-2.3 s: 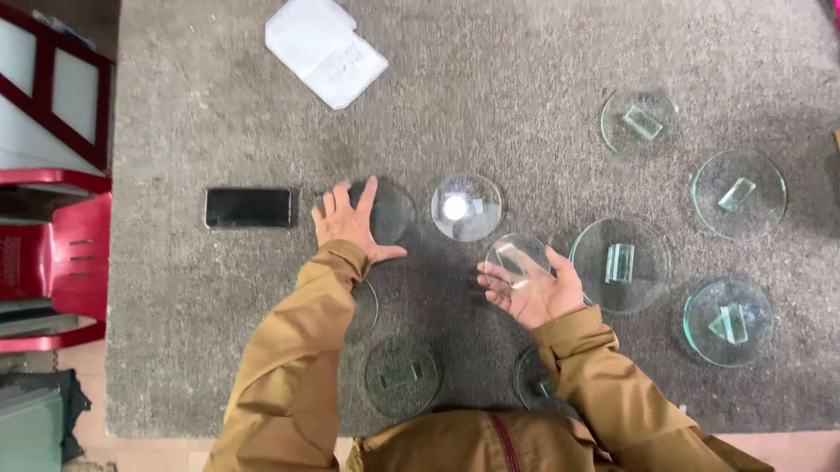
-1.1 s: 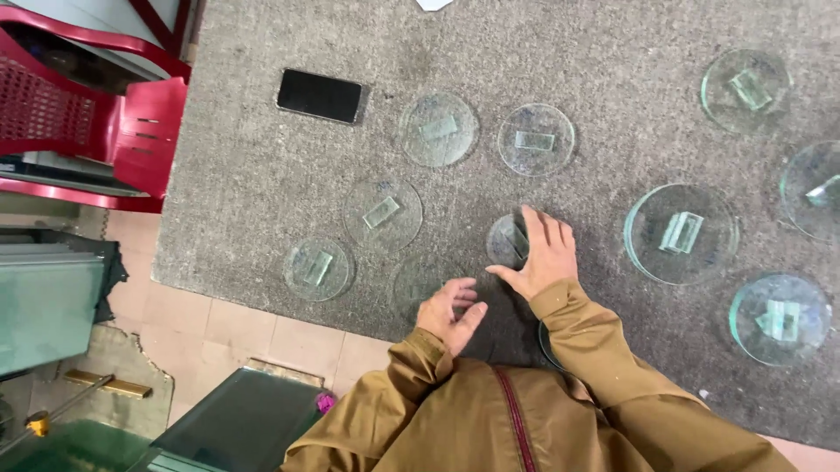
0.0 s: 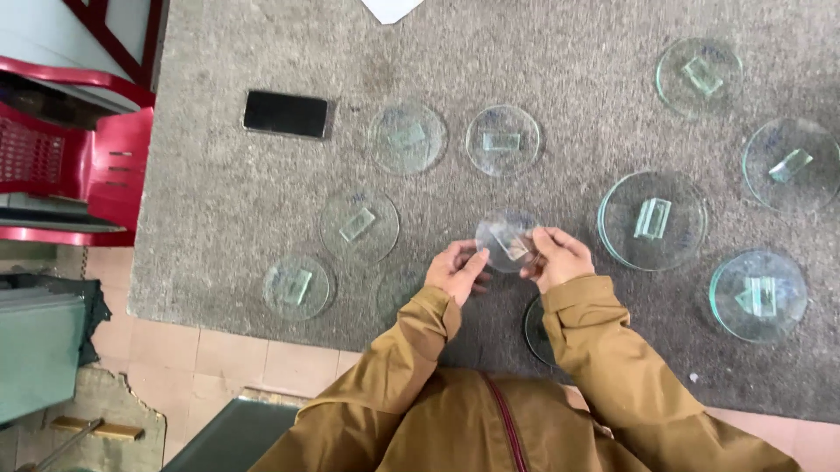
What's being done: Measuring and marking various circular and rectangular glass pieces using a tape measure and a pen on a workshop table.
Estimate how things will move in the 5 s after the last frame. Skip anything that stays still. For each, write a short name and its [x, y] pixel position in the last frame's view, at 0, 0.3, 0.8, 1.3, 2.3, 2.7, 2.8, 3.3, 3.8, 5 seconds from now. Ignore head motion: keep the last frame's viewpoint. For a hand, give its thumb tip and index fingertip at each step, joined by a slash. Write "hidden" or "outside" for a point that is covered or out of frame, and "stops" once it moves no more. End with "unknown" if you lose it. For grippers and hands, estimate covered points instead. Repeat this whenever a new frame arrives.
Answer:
small round glass lid with handle: [508, 241] [493, 230] [495, 246] stops
medium round glass lid with handle: [299, 286] [299, 286] [299, 286] [299, 286] [299, 286] [306, 287] [303, 290] [498, 326] [537, 357] [554, 338]
left hand: [485, 252]/[479, 246] [478, 237]/[477, 240] [470, 255]/[448, 242] [424, 301]/[410, 285] [314, 290]/[276, 287] [284, 297]/[275, 304] [280, 301]/[272, 310] [464, 314]/[455, 314] [511, 336]/[501, 329] [523, 285]/[524, 280]
right hand: [532, 227]/[530, 230] [536, 246]/[536, 238] [588, 356]/[591, 342] [581, 330]/[584, 316] [573, 335]/[577, 319] [553, 332]/[554, 318] [546, 333]/[547, 317] [525, 313]/[494, 320] [560, 329]/[513, 338] [648, 348]/[617, 344]

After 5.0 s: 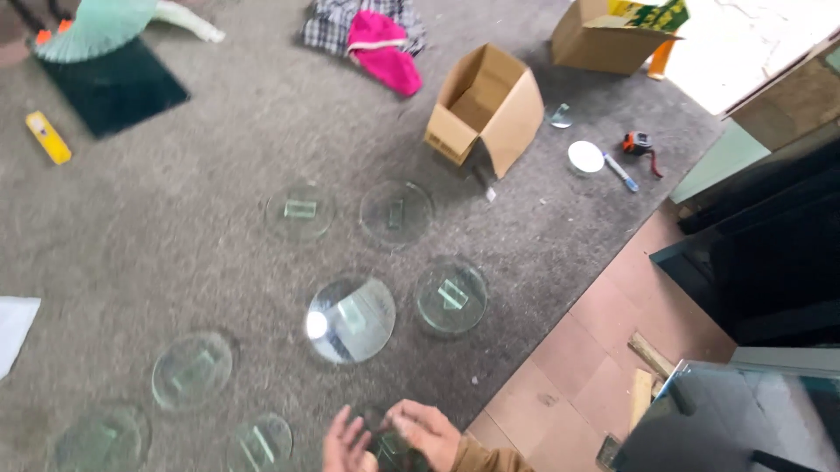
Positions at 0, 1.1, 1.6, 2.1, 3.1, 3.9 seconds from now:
medium round glass lid with handle: [385, 443] [478, 324] [442, 369] [434, 369] hidden [429, 377]
small thick greenish glass lid: hidden hidden hidden hidden [417, 417] [248, 462]
left hand: [339, 422]/[345, 410] [511, 332]/[469, 303] [461, 345]/[420, 357] [468, 349]/[406, 346] [452, 431]/[363, 385] outside/[208, 455]

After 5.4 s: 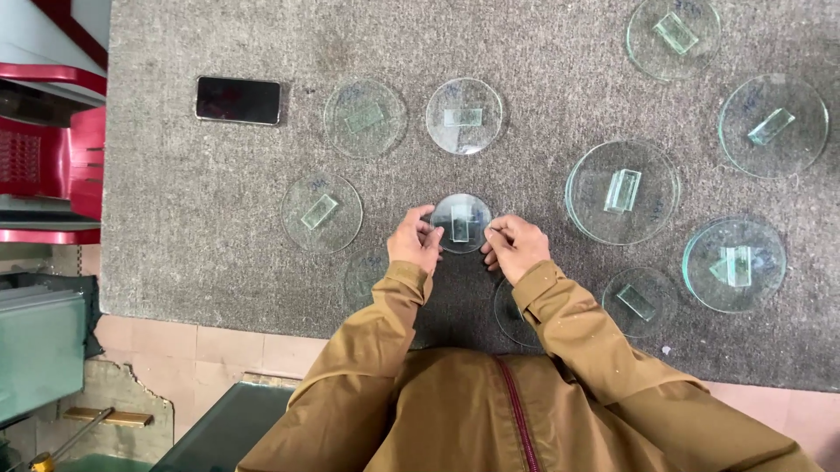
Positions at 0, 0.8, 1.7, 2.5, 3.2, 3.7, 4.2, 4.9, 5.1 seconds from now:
medium round glass lid with handle: [639, 303] [639, 303] [639, 303] [639, 303] [639, 303] [639, 303] [659, 302] [708, 287] [676, 297]
small thick greenish glass lid: [461, 223] [457, 223] [472, 216] [458, 225] [440, 213] [532, 325] [562, 363] [640, 311] [641, 304]
left hand: [436, 229]/[430, 210] [441, 235]/[429, 210] [460, 222]/[451, 178] [479, 260]/[454, 188] [477, 241]/[445, 186] [594, 359]/[549, 290] [642, 390]/[571, 339] [706, 348]/[655, 283] [657, 339]/[634, 300]

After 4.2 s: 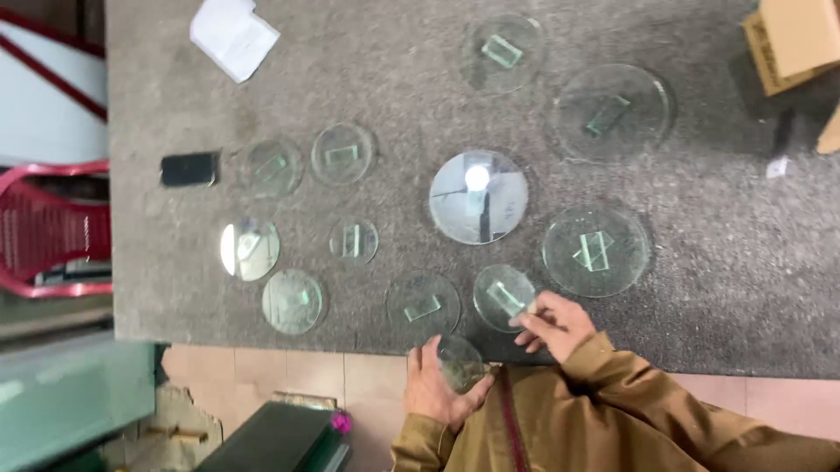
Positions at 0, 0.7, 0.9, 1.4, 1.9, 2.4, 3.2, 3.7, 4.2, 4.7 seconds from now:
medium round glass lid with handle: [504, 296] [541, 278] [502, 291] [253, 320] [199, 289] stops
small thick greenish glass lid: [459, 363] [515, 308] stops
large clear glass lid with handle: [249, 248] [249, 248] [249, 248] [249, 248] [243, 251] [231, 232] [219, 248] [226, 252] [239, 247] [243, 245]
left hand: [491, 381]/[437, 338] [523, 335]/[486, 279] [457, 328]/[460, 297] [231, 323]/[236, 303] [183, 305]/[161, 314] [168, 310]/[151, 313] [173, 308]/[155, 311] [181, 306]/[162, 309] [157, 302]/[155, 306] [159, 306]/[156, 310]
right hand: [522, 319]/[532, 327] [573, 305]/[574, 312] [540, 307]/[544, 313] [357, 303]/[360, 309] [249, 264]/[237, 249] [213, 247]/[219, 248] [210, 256]/[204, 249] [221, 260]/[212, 244] [231, 246]/[256, 232] [356, 326]/[361, 311]

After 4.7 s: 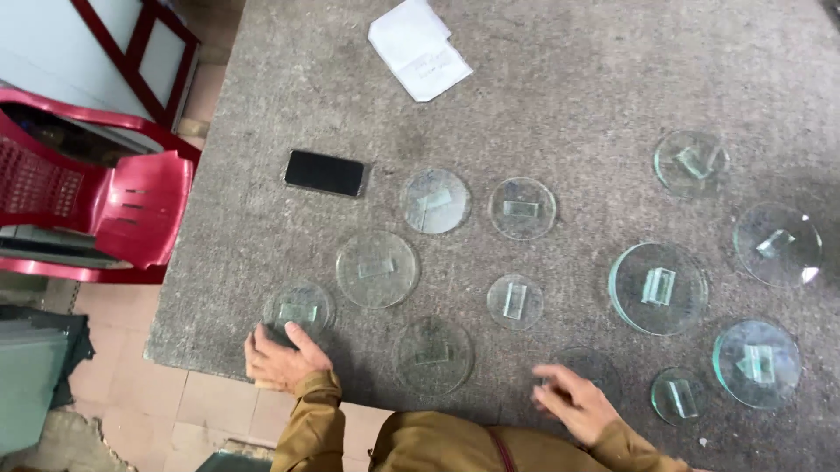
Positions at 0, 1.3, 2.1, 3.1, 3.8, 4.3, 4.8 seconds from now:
large clear glass lid with handle: [583, 380] [583, 380] [574, 385] [603, 395] [574, 374] [578, 363] [578, 362]
left hand: [286, 326]/[258, 327] [444, 386]/[415, 354] [418, 364]/[391, 354] [573, 386]/[567, 377] [495, 377]/[485, 362] [411, 351]/[388, 337] [409, 350]/[398, 350]
right hand: [538, 393]/[529, 374] [599, 445]/[599, 434] [567, 396]/[599, 381] [652, 400]/[597, 383] [605, 395]/[593, 387] [609, 392]/[594, 380] [607, 384]/[593, 376]

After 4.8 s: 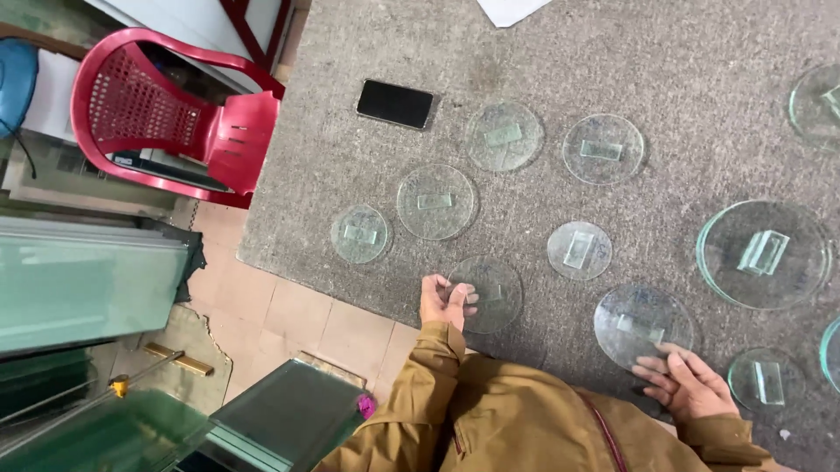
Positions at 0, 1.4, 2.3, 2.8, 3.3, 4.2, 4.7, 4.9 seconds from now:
left hand: [459, 288]/[449, 286] [606, 324]/[605, 320] [608, 321]/[583, 316] [582, 335]/[565, 324] [482, 286]/[448, 272] [481, 284]/[451, 273] [482, 280]/[459, 273] [482, 278]/[464, 270]
right hand: [673, 356]/[658, 347] [667, 358]/[654, 357] [630, 367]/[635, 329] [671, 377]/[698, 357] [669, 368]/[691, 362] [667, 369]/[685, 366] [661, 367]/[681, 363] [660, 363]/[679, 362]

